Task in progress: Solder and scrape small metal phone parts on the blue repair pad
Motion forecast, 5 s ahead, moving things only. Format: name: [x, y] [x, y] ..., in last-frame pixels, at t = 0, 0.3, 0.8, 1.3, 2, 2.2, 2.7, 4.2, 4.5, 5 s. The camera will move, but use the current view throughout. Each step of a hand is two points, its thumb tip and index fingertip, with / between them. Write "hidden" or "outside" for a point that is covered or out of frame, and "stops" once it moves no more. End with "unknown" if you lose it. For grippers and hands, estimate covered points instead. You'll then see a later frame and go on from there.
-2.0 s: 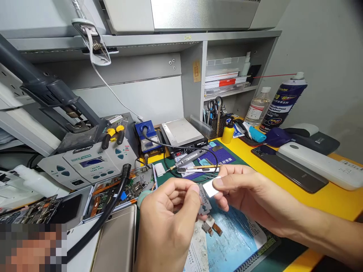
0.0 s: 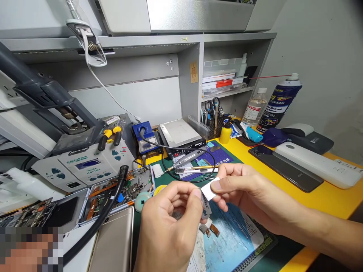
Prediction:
double-edge razor blade: [205, 206] [201, 200] [188, 193] [189, 194] [195, 197] [196, 199] [197, 198] [206, 211] stops
small silver metal plate: [210, 190] [208, 187] [207, 189] [207, 194] [210, 197] [209, 197] [214, 193] [213, 192] [213, 194] [213, 188]
left hand: [205, 188]/[207, 201] [199, 184]/[199, 196] [186, 178]/[188, 192] [184, 178]/[188, 195] [191, 179]/[196, 197] [190, 180]/[196, 198] [193, 181]/[198, 195] [205, 187]/[207, 202] [207, 188]/[208, 203] [207, 189]/[207, 203]
right hand: [210, 185]/[223, 189] [210, 185]/[223, 187] [209, 184]/[223, 191] [207, 188]/[217, 193] [207, 191]/[220, 192] [209, 192]/[224, 194] [213, 188]/[226, 190] [213, 187]/[227, 188] [213, 190]/[225, 190] [213, 183]/[227, 185]

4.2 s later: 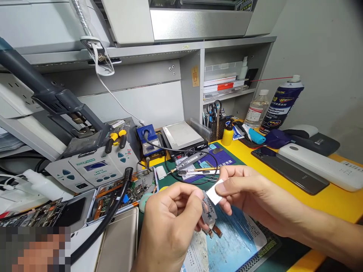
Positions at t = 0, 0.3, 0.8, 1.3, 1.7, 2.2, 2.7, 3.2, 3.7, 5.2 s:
double-edge razor blade: [208, 211] [208, 211] [208, 208] [202, 190] [197, 177] [196, 178] [195, 182] [197, 192] [201, 193] [198, 191]
small silver metal plate: [215, 193] [215, 195] [215, 189] [217, 174] [221, 174] [218, 183] [217, 183] [214, 186] [215, 190] [215, 190]
left hand: [207, 188]/[209, 202] [209, 188]/[210, 203] [209, 190]/[210, 204] [198, 183]/[201, 185] [197, 186]/[197, 179] [198, 179]/[186, 177] [196, 184]/[189, 180] [195, 184]/[193, 183] [199, 185]/[192, 178] [193, 180]/[195, 189]
right hand: [214, 188]/[228, 189] [215, 191]/[227, 191] [215, 184]/[228, 186] [220, 169]/[229, 178] [224, 169]/[234, 177] [219, 182]/[232, 186] [219, 179]/[231, 185] [215, 185]/[224, 188] stops

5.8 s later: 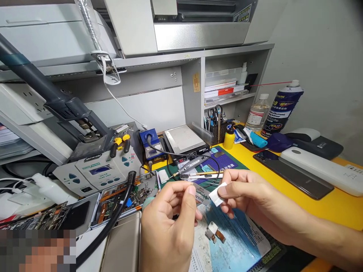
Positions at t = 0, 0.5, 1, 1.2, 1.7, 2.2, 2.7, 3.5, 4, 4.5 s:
double-edge razor blade: [202, 196] [204, 197] [201, 198] [202, 199] [203, 200] [208, 206] [212, 209] [214, 214] stops
left hand: [196, 186]/[198, 192] [199, 186]/[199, 192] [197, 188]/[198, 191] [198, 189]/[199, 192] [198, 186]/[199, 191] [204, 191]/[206, 197] [207, 194]/[210, 201] [209, 195]/[213, 206] stops
right hand: [217, 190]/[229, 192] [216, 192]/[228, 193] [217, 194]/[228, 196] [216, 192]/[229, 194] [217, 193]/[229, 196] [216, 192]/[229, 196] [218, 194]/[231, 195] [219, 195]/[233, 197] stops

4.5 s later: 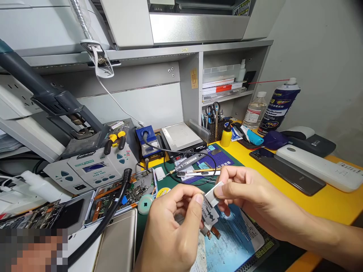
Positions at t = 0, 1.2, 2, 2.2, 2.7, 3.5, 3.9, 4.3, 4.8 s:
double-edge razor blade: [209, 213] [209, 214] [209, 214] [210, 215] [201, 198] [190, 174] [187, 176] [191, 178] [195, 183]
small silver metal plate: [214, 195] [214, 197] [214, 198] [213, 197] [212, 179] [216, 186] [207, 193] [205, 195] [207, 189]
left hand: [205, 194]/[209, 205] [204, 194]/[208, 208] [205, 195]/[208, 207] [206, 196]/[210, 210] [193, 187]/[198, 192] [192, 180]/[185, 173] [190, 179]/[188, 184] [193, 181]/[189, 186] [198, 184]/[193, 190]
right hand: [214, 190]/[228, 195] [212, 190]/[226, 194] [214, 191]/[227, 195] [214, 190]/[227, 194] [214, 175]/[222, 181] [216, 181]/[227, 189] [211, 191]/[221, 198] [209, 193]/[217, 200] [210, 188]/[218, 195]

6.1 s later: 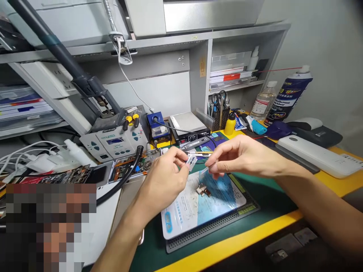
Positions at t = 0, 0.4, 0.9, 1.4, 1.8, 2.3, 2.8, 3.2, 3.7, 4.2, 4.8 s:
double-edge razor blade: [191, 162] [194, 177] hidden hidden hidden hidden hidden hidden hidden hidden hidden
small silver metal plate: [204, 172] [210, 179] [205, 180] [207, 179] [212, 174] [212, 170] [213, 166] stops
phone camera module with orange flex cable: [202, 190] [202, 190] [202, 190] [205, 192] [206, 184] [208, 179] [208, 177] [208, 176] [209, 175] stops
left hand: [190, 163]/[189, 161] [187, 175]/[193, 178] [202, 189]/[193, 190] [202, 191]/[196, 196] [200, 184]/[199, 185] [205, 181]/[202, 182] [204, 180]/[201, 182] [205, 179]/[202, 180] stops
right hand: [211, 168]/[208, 169] [217, 175]/[210, 176] [208, 178]/[206, 178] [209, 176]/[207, 175] [214, 172]/[210, 170] [214, 169]/[209, 166] [215, 166]/[212, 163] [215, 165]/[211, 162] [218, 163]/[212, 162] [216, 165]/[212, 163] [216, 166]/[211, 162]

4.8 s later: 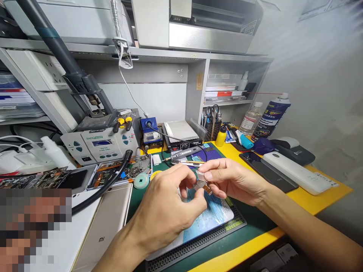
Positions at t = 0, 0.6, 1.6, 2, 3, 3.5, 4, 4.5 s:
small silver metal plate: [201, 177] [206, 172] [209, 174] [224, 141] hidden hidden hidden hidden
phone camera module with orange flex cable: [201, 186] [200, 184] [202, 185] [194, 191] [191, 205] [186, 183] [182, 179] [185, 177]
white toothbrush: [191, 163] [191, 163] [191, 163] [191, 163] [202, 165] [218, 132] [212, 163] [215, 163]
left hand: [197, 190]/[193, 192] [196, 187]/[194, 187] [197, 188]/[194, 190] [188, 192]/[187, 194] [183, 205]/[181, 209] [180, 185]/[177, 187] [177, 183]/[175, 185] [181, 181]/[180, 182]
right hand: [206, 178]/[201, 172] [210, 174]/[205, 168] [211, 168]/[211, 165] [227, 141]/[224, 139] [211, 167]/[210, 163] [226, 142]/[225, 147] [229, 156]/[233, 165] [230, 157]/[232, 161]

